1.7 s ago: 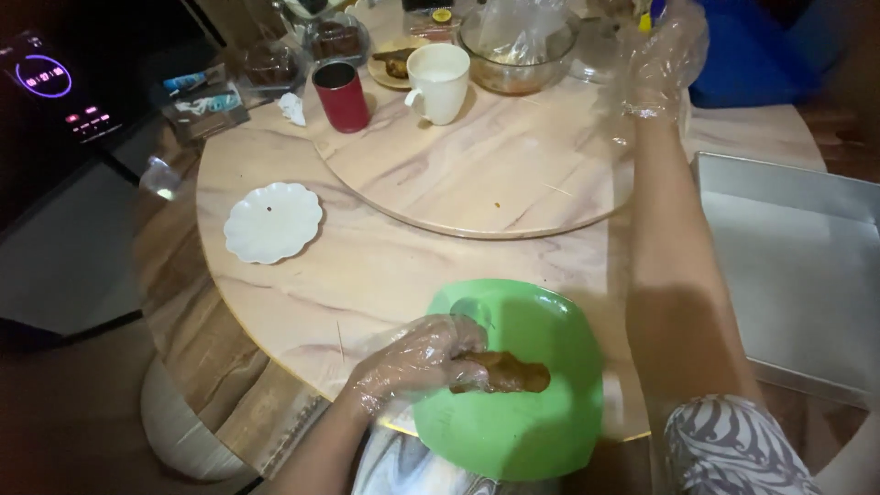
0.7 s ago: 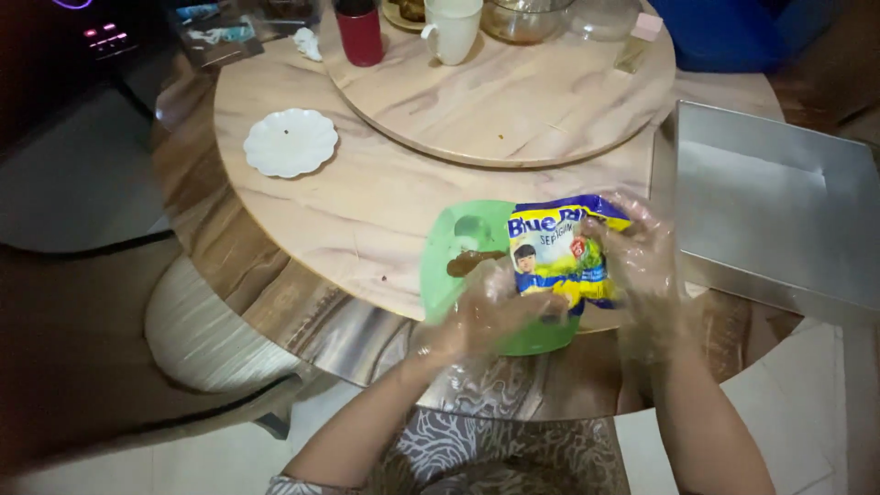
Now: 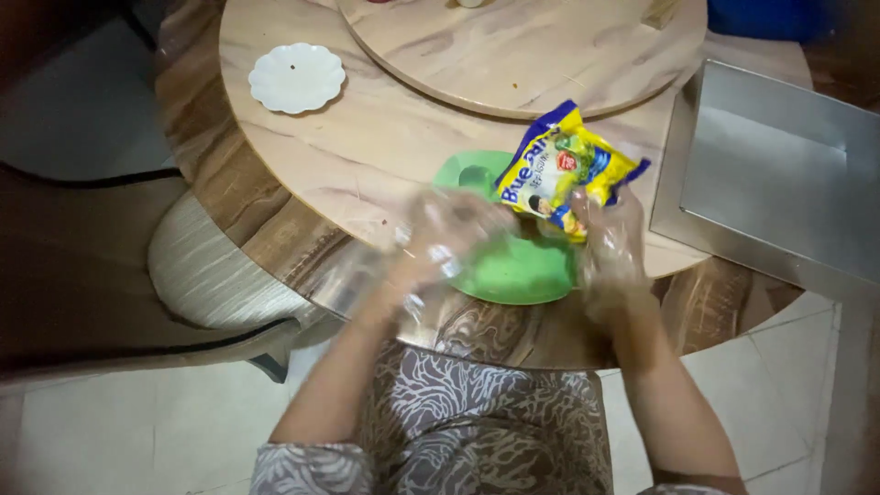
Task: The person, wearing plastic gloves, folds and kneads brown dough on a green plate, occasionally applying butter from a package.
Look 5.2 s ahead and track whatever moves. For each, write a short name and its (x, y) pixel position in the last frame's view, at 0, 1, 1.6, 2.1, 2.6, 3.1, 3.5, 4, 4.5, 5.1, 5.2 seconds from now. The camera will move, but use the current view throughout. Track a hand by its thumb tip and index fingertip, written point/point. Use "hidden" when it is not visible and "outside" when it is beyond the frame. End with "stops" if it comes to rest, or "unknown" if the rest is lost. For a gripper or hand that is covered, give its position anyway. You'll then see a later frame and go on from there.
yellow and blue butter package: (568, 170) (525, 161) (517, 136) (523, 145) (518, 145) (520, 147) (521, 146) (527, 158) (522, 157) (526, 149) (525, 150)
left hand: (501, 192)/(483, 199) (521, 176)/(518, 154) (512, 143)/(503, 123) (514, 181)/(502, 146) (510, 177)/(507, 152) (519, 180)/(517, 150) (513, 165)/(508, 160) (519, 168)/(514, 171) (521, 168)/(523, 156) (532, 177)/(526, 161) (527, 176)/(520, 164)
right hand: (554, 186)/(575, 170) (509, 182)/(536, 106) (528, 181)/(540, 127) (508, 171)/(530, 156) (486, 182)/(522, 142) (490, 188)/(523, 145) (505, 175)/(528, 149) (509, 166)/(524, 159) (497, 180)/(519, 156) (492, 187)/(526, 144) (490, 185)/(524, 141)

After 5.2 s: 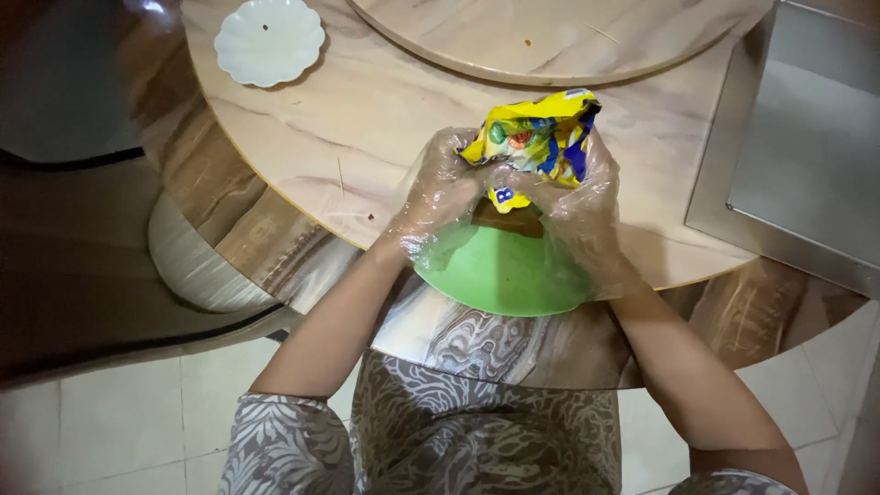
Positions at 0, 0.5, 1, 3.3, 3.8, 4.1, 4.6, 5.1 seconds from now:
brown dough: (509, 220) (509, 220) (509, 220) (498, 185) (518, 191) (498, 186) (499, 198) (474, 203)
left hand: (532, 176)/(525, 160) (535, 169)/(529, 159) (521, 159)/(515, 145) outside unknown
right hand: (487, 187)/(530, 132) (494, 193)/(533, 129) (512, 207)/(545, 132) (494, 234)/(499, 178) (538, 209)/(533, 206) (522, 193)/(523, 198) (523, 211)/(503, 180) (501, 207)/(495, 204)

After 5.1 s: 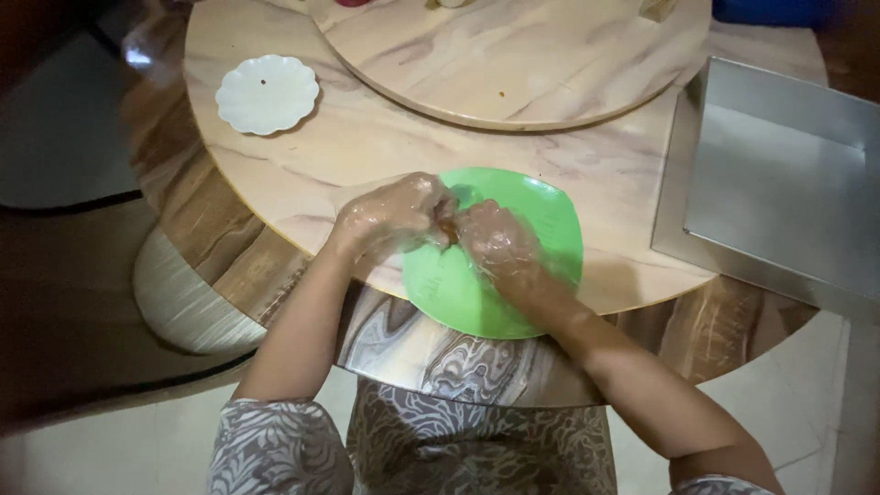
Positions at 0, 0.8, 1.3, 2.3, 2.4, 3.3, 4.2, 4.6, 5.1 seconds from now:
brown dough: (451, 230) (476, 233) (486, 231) (462, 236) (474, 238) (496, 240) (482, 243) (496, 244) (477, 245)
left hand: (444, 240)/(449, 228) (463, 239)/(462, 230) (471, 231)/(487, 220) (450, 261)/(479, 224) (450, 257)/(475, 227) (453, 232)/(456, 240) (480, 260)/(482, 227) (479, 256)/(489, 231) (475, 263)/(493, 239)
right hand: (477, 234)/(472, 232) (506, 238)/(494, 202) (515, 247)/(502, 222) (468, 250)/(457, 233) (476, 260)/(465, 224) (515, 265)/(505, 241) (509, 266)/(489, 238) (523, 272)/(495, 201) (502, 259)/(496, 256)

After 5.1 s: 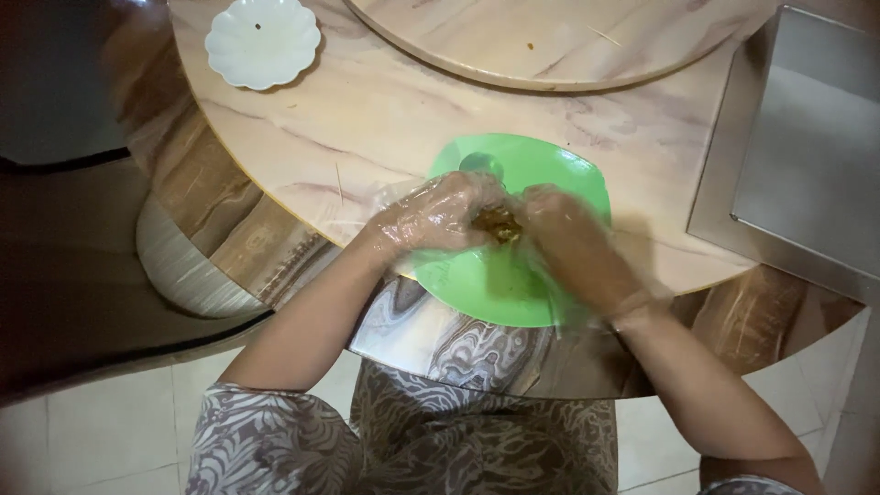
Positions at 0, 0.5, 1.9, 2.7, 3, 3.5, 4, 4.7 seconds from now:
brown dough: (499, 223) (523, 224) (479, 221) (498, 224) (498, 230) (508, 235) (497, 235) (510, 210)
left hand: (497, 244)/(517, 218) (501, 229)/(513, 213) (474, 237)/(495, 211) (461, 234)/(466, 225) (468, 241)/(473, 230) (480, 246)/(492, 246) (470, 238)/(482, 231) (483, 228)/(500, 184)
right hand: (525, 239)/(519, 235) (522, 238)/(503, 197) (487, 248)/(485, 227) (536, 238)/(493, 218) (535, 224)/(496, 205) (495, 277)/(514, 187) (508, 240)/(500, 225) (514, 194)/(502, 172)

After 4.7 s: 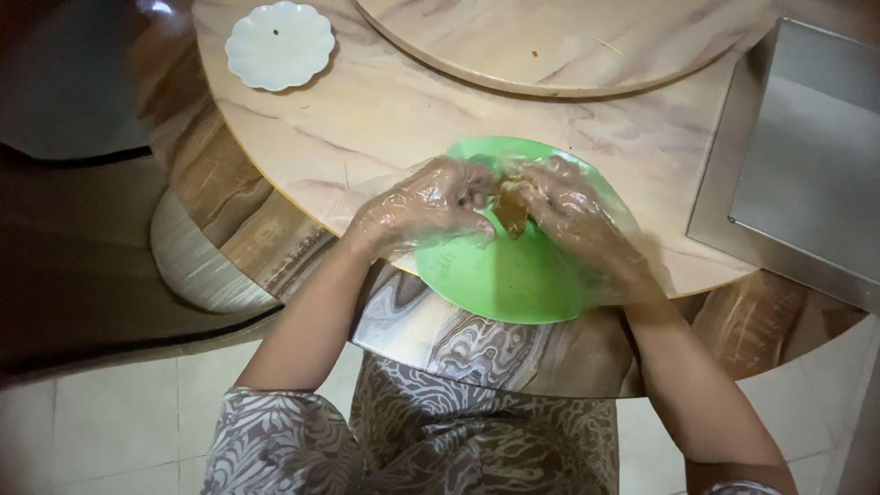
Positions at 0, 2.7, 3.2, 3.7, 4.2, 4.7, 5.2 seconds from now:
brown dough: (512, 206) (530, 210) (496, 236) (519, 215) stops
left hand: (486, 223)/(503, 182) (612, 284)/(611, 282) (565, 277)/(559, 270) (647, 368)/(621, 352) (464, 237)/(477, 211) (480, 248)/(479, 206) (472, 244)/(466, 215)
right hand: (516, 191)/(505, 170) (683, 267)/(683, 190) (496, 258)/(495, 172) (489, 262)/(494, 201) (550, 189)/(540, 180) (569, 156)/(551, 161) (576, 261)/(557, 234)

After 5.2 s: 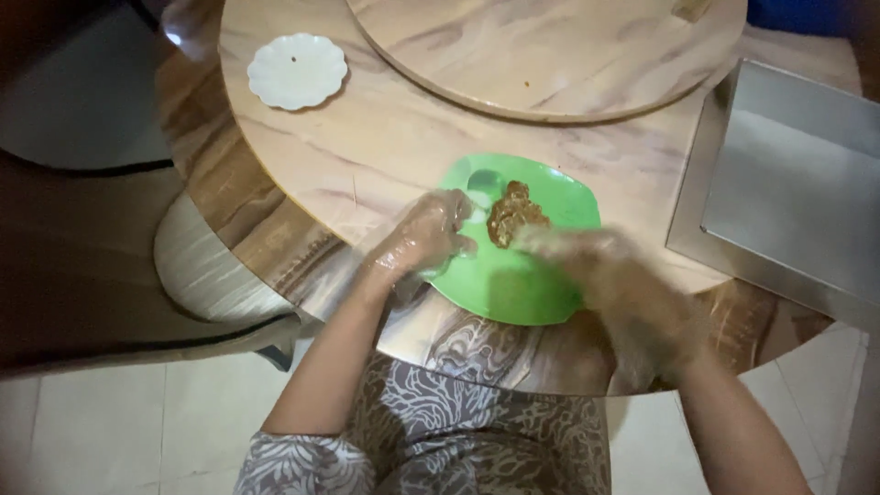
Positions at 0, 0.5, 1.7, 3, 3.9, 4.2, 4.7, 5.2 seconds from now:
brown dough: (516, 216) (510, 216) (490, 224) (507, 224) (524, 227) (518, 241) (487, 227) (502, 223)
left hand: (469, 251)/(464, 224) (460, 249)/(461, 220) (470, 256)/(468, 226) (476, 260)/(468, 228) (479, 253)/(488, 204) (476, 253)/(488, 207) (478, 244)/(490, 213) (487, 222)/(496, 205)
right hand: (564, 271)/(547, 245) (528, 192)/(525, 186) (480, 240)/(478, 194) (500, 267)/(493, 203) (510, 190)/(495, 198) (511, 241)/(507, 199) (500, 246)/(493, 221) (538, 230)/(509, 218)

